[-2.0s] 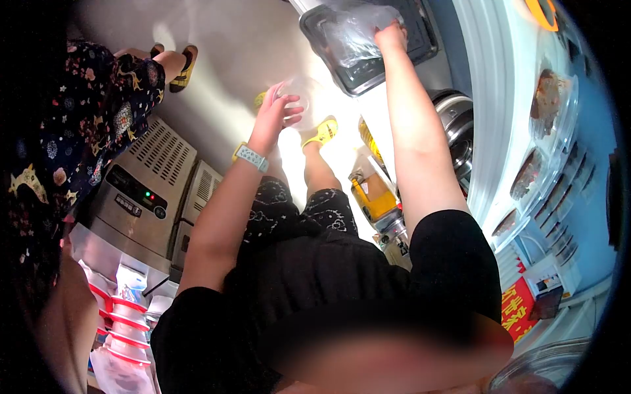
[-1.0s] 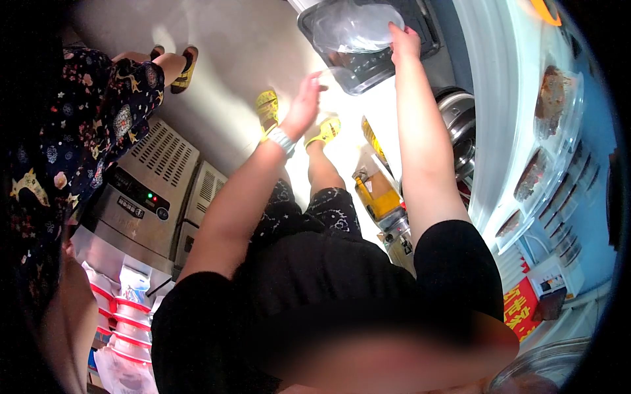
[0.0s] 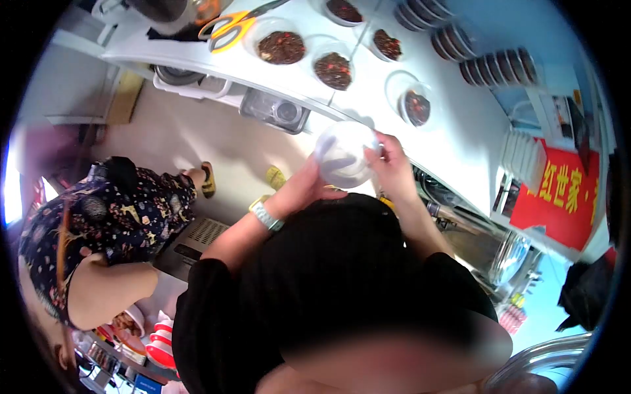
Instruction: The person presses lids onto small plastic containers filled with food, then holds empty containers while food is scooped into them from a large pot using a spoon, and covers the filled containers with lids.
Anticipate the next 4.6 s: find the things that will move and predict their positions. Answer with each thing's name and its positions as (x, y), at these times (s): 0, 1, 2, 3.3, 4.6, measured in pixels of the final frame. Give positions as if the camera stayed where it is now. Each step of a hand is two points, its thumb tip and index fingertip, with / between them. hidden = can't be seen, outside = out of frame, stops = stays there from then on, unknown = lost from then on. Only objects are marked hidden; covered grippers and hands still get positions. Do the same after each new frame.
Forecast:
plastic container of dark food: (333, 70) (333, 70) (333, 70) (362, 92) (378, 99)
clear round plastic lid: (346, 155) (467, 145) (350, 68) (365, 91) (377, 93)
left hand: (319, 156)/(336, 143) (468, 182)/(469, 165) (338, 79)/(320, 65) (361, 106)/(352, 83) (367, 96)/(364, 84)
right hand: (365, 152)/(370, 134) (483, 142)/(483, 136) (377, 65)/(378, 68) (402, 79)/(376, 72) (422, 93)/(404, 79)

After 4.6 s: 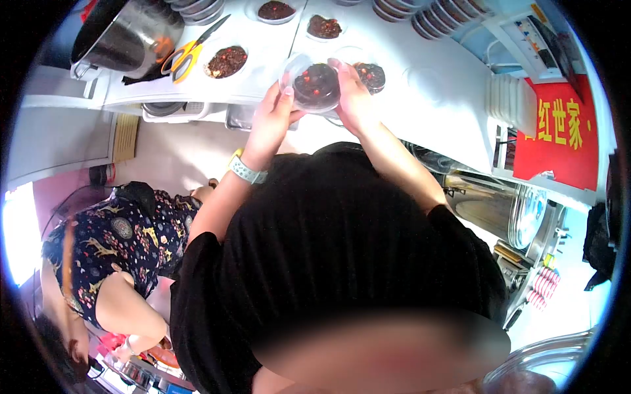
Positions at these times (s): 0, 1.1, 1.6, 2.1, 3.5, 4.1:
plastic container of dark food: (315, 86) (316, 73) stops
plastic container of dark food: (324, 27) (324, 27) (325, 25) (332, 18) (272, 86) (282, 107)
clear round plastic lid: (313, 81) (316, 68) stops
clear round plastic lid: (425, 87) (425, 87) (423, 86) (340, 20) (263, 89) (280, 107)
left hand: (287, 88)/(290, 78) (302, 44)/(290, 40) (310, 21)/(300, 23) (310, 13)/(313, 17) (242, 103)/(239, 86) (248, 110)/(262, 105)
right hand: (345, 66)/(330, 60) (415, 94)/(437, 71) (423, 92)/(449, 73) (330, 37)/(342, 7) (287, 71)/(282, 66) (292, 72)/(275, 75)

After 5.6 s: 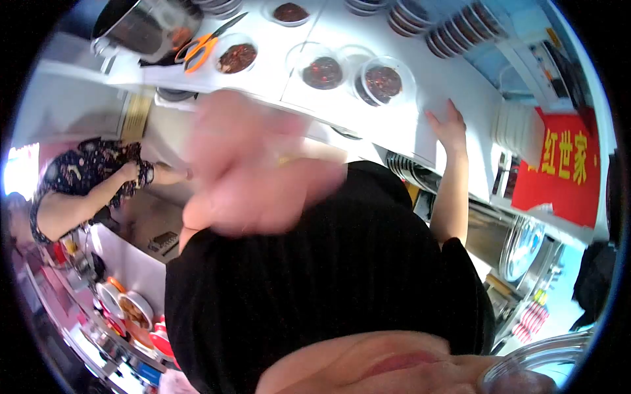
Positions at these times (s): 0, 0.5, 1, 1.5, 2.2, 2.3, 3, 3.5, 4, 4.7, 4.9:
plastic container of dark food: (237, 57) (237, 57) (237, 57) (237, 57) (233, 53) (236, 53) (232, 47) (237, 54) (256, 53) (251, 47) (251, 47)
clear round plastic lid: hidden hidden hidden (376, 24) (243, 52) (249, 54) (248, 50) (252, 56) (266, 53) (261, 43) (261, 43)
left hand: (291, 125)/(322, 114) (147, 133)/(151, 122) (203, 96)/(206, 90) (206, 73)/(201, 65) (215, 56)/(216, 46) (209, 55)/(216, 44) (199, 35)/(214, 33) (205, 38)/(225, 34) (223, 47)/(244, 44) (262, 23)/(238, 6) (288, 18)/outside
right hand: (428, 113)/(452, 100) (450, 109)/(460, 107) (423, 105)/(447, 92) (335, 53)/(359, 22) (230, 58)/(245, 27) (245, 28)/(256, 18) (248, 18)/(240, 35) (269, 23)/(248, 30) (283, 33)/(271, 37) (410, 109)/(429, 89) (412, 108)/(431, 92)

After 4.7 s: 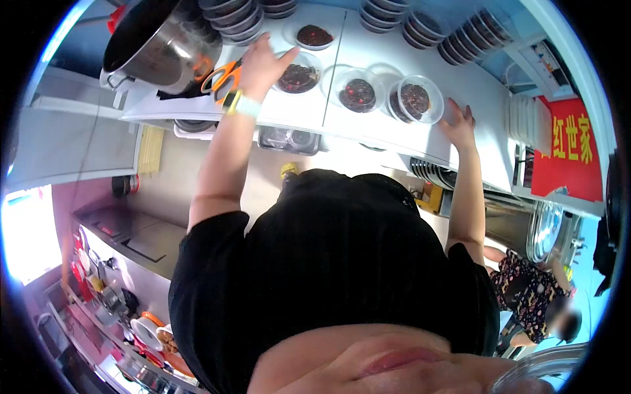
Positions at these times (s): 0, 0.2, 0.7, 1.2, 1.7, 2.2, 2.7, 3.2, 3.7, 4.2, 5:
plastic container of dark food: (357, 95) (357, 95) (357, 95) (357, 95) (357, 95) (357, 95) (357, 95) (357, 95) (357, 95) (357, 95) (373, 77)
plastic container of dark food: (415, 98) (415, 98) (415, 98) (415, 98) (415, 98) (415, 98) (415, 98) (415, 98) (410, 91) (372, 68) (292, 56)
plastic container of dark food: (314, 36) (315, 35) (315, 36) (310, 25) (312, 56) (317, 65) (318, 72) (300, 64) (299, 71) (304, 61) (301, 69)
clear round plastic lid: (357, 91) (357, 91) (357, 91) (357, 91) (357, 91) (357, 91) (357, 91) (357, 91) (357, 91) (357, 91) (376, 75)
clear round plastic lid: (420, 98) (420, 98) (420, 98) (420, 98) (420, 98) (420, 98) (420, 98) (417, 94) (414, 89) (381, 67) (304, 50)
clear round plastic lid: (449, 110) (450, 113) (313, 29) (304, 18) (305, 50) (311, 60) (315, 68) (298, 59) (299, 68) (305, 57) hidden
left hand: (298, 52)/(266, 34) (320, 45)/(297, 16) (292, 22)/(298, 33) (287, 10)/(291, 8) (274, 34)/(292, 32) (288, 63)/(299, 65) (287, 74)/(297, 67) (277, 63)/(286, 59) (275, 65)/(275, 68) (283, 59)/(282, 69) (268, 55)/(277, 60)
right hand: (437, 120)/(451, 99) (439, 119)/(454, 101) (299, 45)/(319, 23) (321, 22)/(328, 9) (341, 38)/(328, 40) (345, 41)/(329, 39) (350, 53)/(328, 50) (410, 79)/(418, 68) (437, 98)/(431, 96) (407, 77)/(402, 76) (398, 84)/(390, 86)

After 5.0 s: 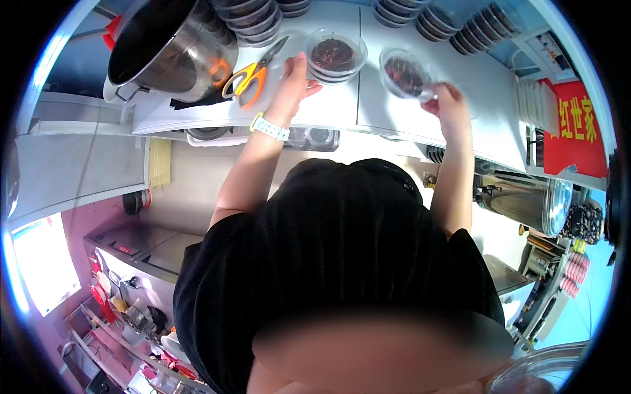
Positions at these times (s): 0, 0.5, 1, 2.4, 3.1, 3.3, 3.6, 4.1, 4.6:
empty clear plastic container: (321, 137) (321, 137) (321, 137) (321, 137) (321, 137) (321, 137) (321, 137) (315, 130) (246, 162)
plastic container of dark food: (405, 76) (336, 43) (336, 43) hidden hidden hidden hidden hidden hidden
plastic container of dark food: hidden (416, 75) (408, 21) hidden hidden hidden hidden hidden hidden
clear round plastic lid: (407, 73) (337, 37) (337, 37) hidden hidden hidden hidden hidden hidden
left hand: (301, 56)/(306, 60) (303, 54)/(307, 60) (308, 56)/(312, 63) (311, 87)/(314, 82) (291, 194)/(291, 191) (291, 208)/(292, 205) (262, 235)/(262, 231) (237, 225)/(239, 219) (221, 164)/(236, 142)
right hand: (431, 82)/(422, 83) (433, 75)/(447, 80) (438, 42)/(426, 42) (467, 119)/(470, 112) (350, 169)/(344, 166) (330, 143)/(333, 142) (328, 135)/(332, 138) (321, 137)/(320, 140) (275, 151)/(277, 159)

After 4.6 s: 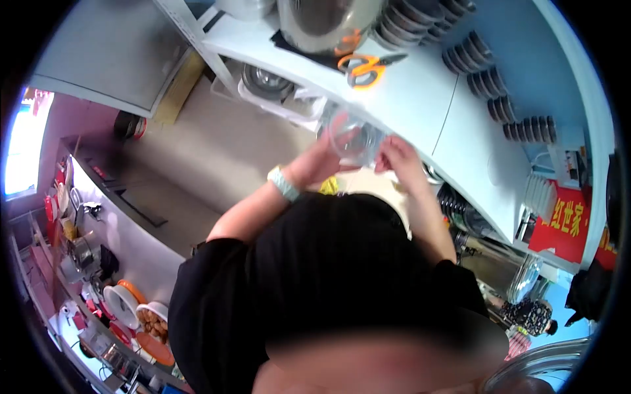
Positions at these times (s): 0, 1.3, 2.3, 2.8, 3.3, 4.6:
empty clear plastic container: (355, 140) (219, 46) (221, 26) (210, 30) (212, 30) (286, 48)
left hand: (334, 127)/(347, 115) (196, 31)/(237, 21) (199, 17)/(240, 7) (189, 23)/(230, 11) (188, 22)/(229, 11) (263, 26)/(307, 38)
right hand: (383, 144)/(380, 152) outside outside outside outside outside

